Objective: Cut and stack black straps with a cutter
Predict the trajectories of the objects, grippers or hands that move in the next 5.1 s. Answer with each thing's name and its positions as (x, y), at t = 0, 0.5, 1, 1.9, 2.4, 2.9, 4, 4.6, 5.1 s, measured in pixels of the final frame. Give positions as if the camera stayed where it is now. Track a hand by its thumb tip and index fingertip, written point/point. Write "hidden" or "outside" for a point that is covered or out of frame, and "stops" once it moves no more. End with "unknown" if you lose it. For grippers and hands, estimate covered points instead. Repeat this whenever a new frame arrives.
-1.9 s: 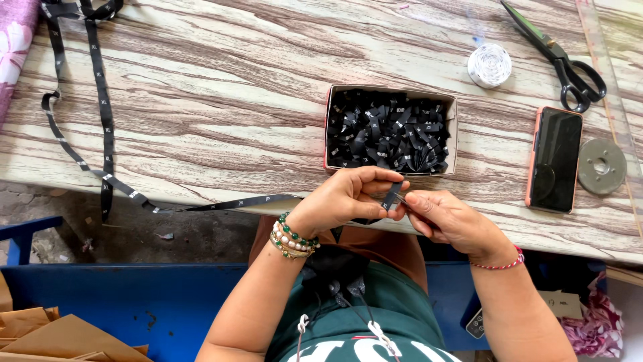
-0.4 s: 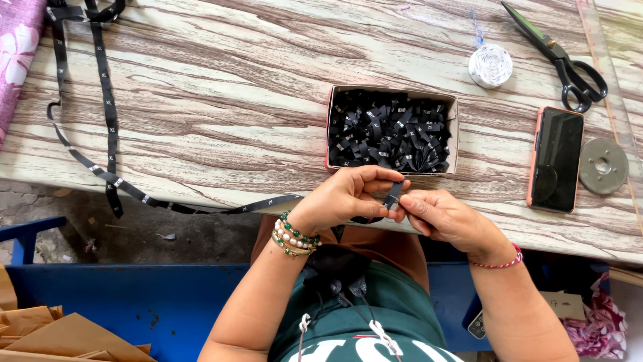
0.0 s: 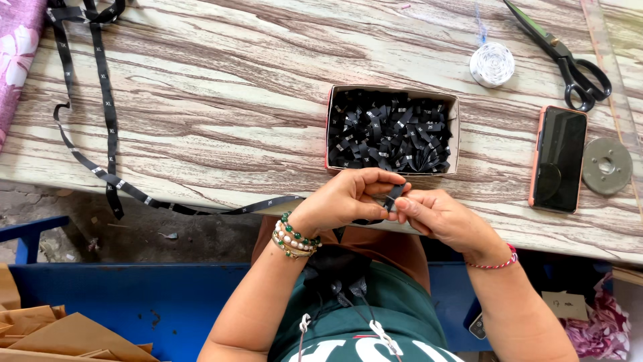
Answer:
small red thread snips: (398, 203) (411, 195) (421, 182) (399, 208) (397, 212) (393, 217) (395, 205) (392, 206) (405, 195)
long black label strap: (151, 202) (153, 206) (159, 205) (162, 204) stops
left hand: (387, 216)/(406, 178) (377, 180)/(397, 140) (388, 205)/(405, 149) (380, 217)/(397, 180) (381, 220)/(399, 181) (381, 219)/(399, 178) (382, 217)/(397, 177) (383, 218)/(399, 178) (386, 203)/(402, 158)
right hand: (399, 196)/(398, 222) (419, 192)/(410, 216) (403, 189)/(402, 186) (406, 201)/(402, 229) (403, 206)/(403, 232) (393, 214)/(397, 236) (399, 197)/(399, 227) (392, 200)/(395, 224) (410, 195)/(403, 219)

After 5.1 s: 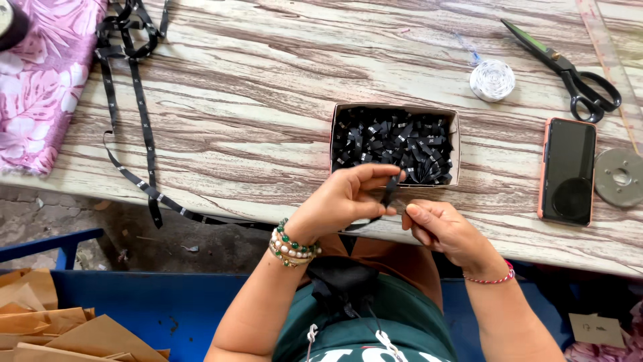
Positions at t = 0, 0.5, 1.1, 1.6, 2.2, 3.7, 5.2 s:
small red thread snips: (406, 205) (427, 195) (428, 188) (403, 214) (395, 214) (392, 214) (430, 186)
long black label strap: (184, 211) (191, 210) (199, 202) (198, 205) (200, 209) (202, 211) (212, 181)
left hand: (384, 213)/(400, 170) (386, 196)/(407, 149) (391, 218)/(403, 197) (382, 221)/(397, 190) (383, 225)/(400, 193) (383, 223)/(399, 190) (392, 219)/(402, 195)
right hand: (411, 206)/(405, 229) (415, 204)/(406, 203) (410, 192)/(407, 194) (411, 207)/(403, 230) (399, 207)/(398, 234) (395, 209)/(395, 231) (415, 191)/(413, 193)

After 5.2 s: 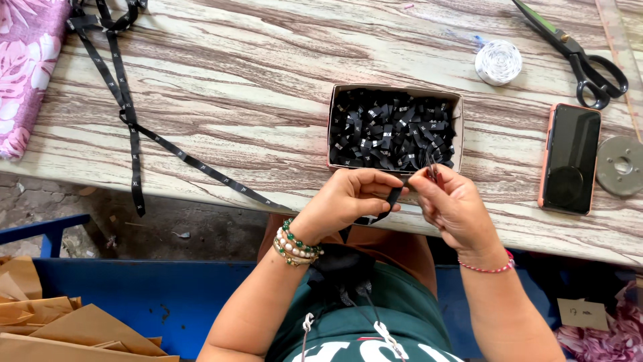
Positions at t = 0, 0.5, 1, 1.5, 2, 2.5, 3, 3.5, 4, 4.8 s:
small red thread snips: (433, 173) (407, 205) (401, 204) (400, 200) (426, 182) (430, 171) (439, 186) (404, 204) (403, 196) (402, 197)
long black label strap: (201, 167) (203, 174) (203, 175) (200, 174) (213, 177) (209, 160) (208, 158) stops
left hand: (393, 208)/(404, 183) (388, 215)/(402, 181) (389, 216)/(404, 181) (389, 216)/(403, 181) (387, 186)/(402, 134) (396, 205)/(403, 162) (393, 209)/(404, 178) (390, 211)/(403, 175) stops
right hand: (417, 178)/(415, 180) (412, 194)/(411, 225) (403, 196)/(407, 226) (403, 196)/(404, 223) (432, 180)/(416, 190) (410, 177)/(411, 177) (441, 177)/(425, 184) (410, 193)/(407, 224) stops

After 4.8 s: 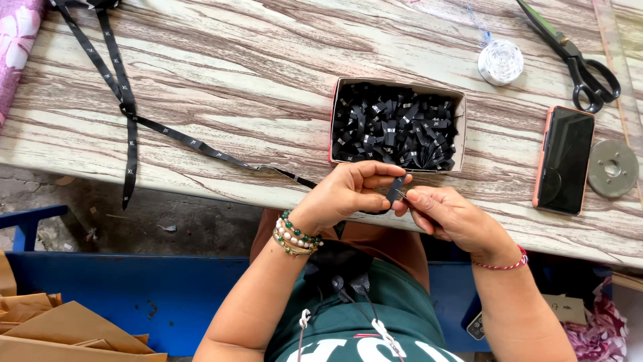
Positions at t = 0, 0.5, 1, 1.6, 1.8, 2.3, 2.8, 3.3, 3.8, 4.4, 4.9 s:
small red thread snips: (405, 194) (403, 196) (400, 198) (427, 174) (427, 176) (438, 168) (423, 199) (404, 202) (400, 204) (426, 180) (446, 174)
long black label strap: (204, 148) (204, 148) (206, 148) (205, 149) (206, 152) (213, 137) stops
left hand: (391, 206)/(406, 170) (391, 206)/(407, 171) (393, 208)/(408, 174) (394, 188)/(409, 140) (395, 192)/(416, 140) (397, 207)/(411, 181) (392, 210)/(406, 171) (390, 214)/(407, 172) (390, 214)/(409, 173) (391, 215)/(410, 168) (388, 211)/(399, 156)
right hand: (411, 189)/(414, 220) (409, 189)/(412, 221) (404, 192)/(405, 221) (428, 178)/(415, 187) (410, 183)/(408, 177) (416, 172)/(415, 171) (432, 183)/(417, 203) (406, 190)/(420, 228) (400, 200)/(402, 226) (404, 185)/(407, 184) (420, 177)/(421, 170)

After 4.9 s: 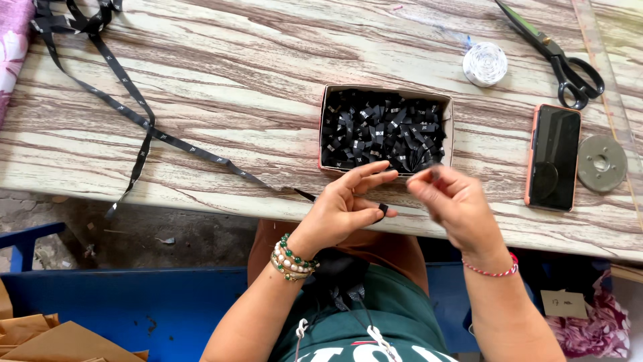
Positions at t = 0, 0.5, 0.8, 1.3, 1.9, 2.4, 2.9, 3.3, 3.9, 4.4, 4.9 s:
small red thread snips: (436, 179) (432, 180) (399, 166) (393, 163) (413, 159) (432, 161) (423, 186) (444, 181) (427, 193) (428, 194) (429, 187)
left hand: (381, 217)/(389, 162) (385, 213)/(392, 177) (381, 217)/(391, 202) (378, 216)/(388, 204) (378, 215)/(389, 203) (384, 208)/(390, 196) (386, 199)/(390, 198) (387, 189)/(393, 201) (381, 193)/(385, 195) stops
right hand: (411, 182)/(412, 175) (404, 183)/(408, 179) (379, 174)/(382, 162) (378, 176)/(375, 163) (386, 173)/(387, 156) (401, 175)/(407, 159) (387, 201)/(396, 183) (401, 187)/(412, 178) (388, 201)/(406, 194) (389, 194)/(405, 188) (392, 190)/(406, 181)

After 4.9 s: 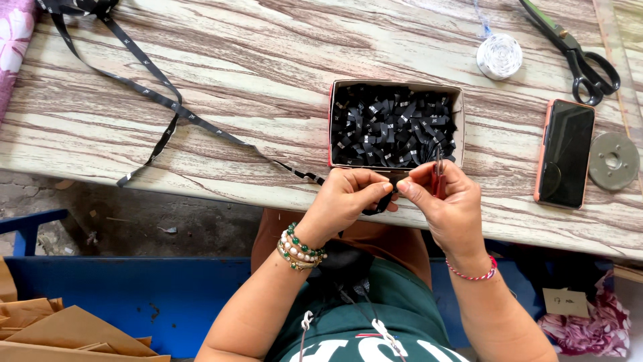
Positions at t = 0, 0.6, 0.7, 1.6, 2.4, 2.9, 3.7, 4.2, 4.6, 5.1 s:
small red thread snips: (439, 180) (435, 174) (435, 173) (438, 171) (443, 173) (433, 179) (430, 178) (420, 216) (418, 213) (414, 208)
right hand: (401, 182)/(416, 173) (395, 182)/(409, 170) (399, 181)/(411, 170) (403, 183)/(413, 170) (425, 178)/(421, 179) (411, 189)/(410, 190) (407, 187)/(408, 190) (421, 192)/(401, 209) (416, 189)/(399, 208) (414, 190)/(399, 209)

